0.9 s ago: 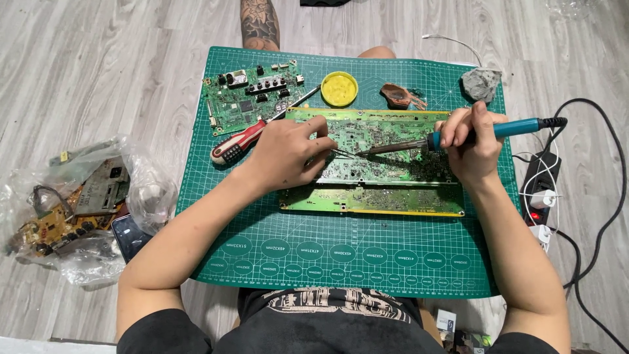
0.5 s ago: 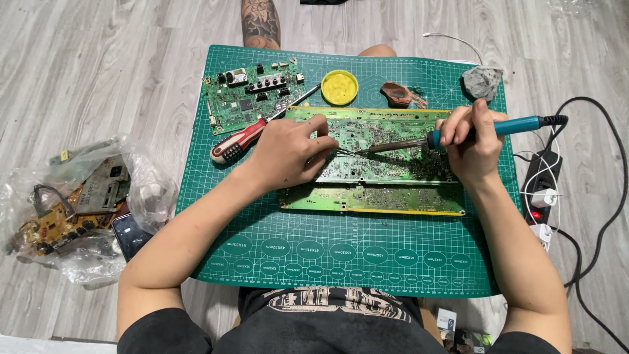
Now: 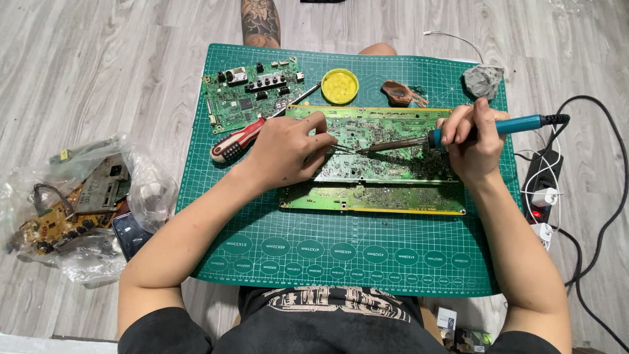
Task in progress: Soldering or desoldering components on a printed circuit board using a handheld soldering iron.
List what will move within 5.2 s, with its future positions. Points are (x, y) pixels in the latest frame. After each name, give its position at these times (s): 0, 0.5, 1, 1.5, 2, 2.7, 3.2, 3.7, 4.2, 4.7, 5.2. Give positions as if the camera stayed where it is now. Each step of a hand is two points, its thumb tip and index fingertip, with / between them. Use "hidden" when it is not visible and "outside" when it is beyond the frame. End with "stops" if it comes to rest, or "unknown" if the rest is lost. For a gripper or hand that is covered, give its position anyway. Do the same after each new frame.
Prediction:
teal-handled soldering iron: (461, 134) (462, 134) (461, 134) (463, 132) (468, 130) (465, 115) (473, 112) (463, 115) (472, 112) stops
right hand: (486, 98)/(462, 141) (489, 97)/(464, 141) (484, 98)/(460, 140) (485, 94)/(462, 138) (493, 95)/(469, 137) (476, 85)/(457, 105) (461, 95)/(468, 104) (455, 92)/(454, 109) stops

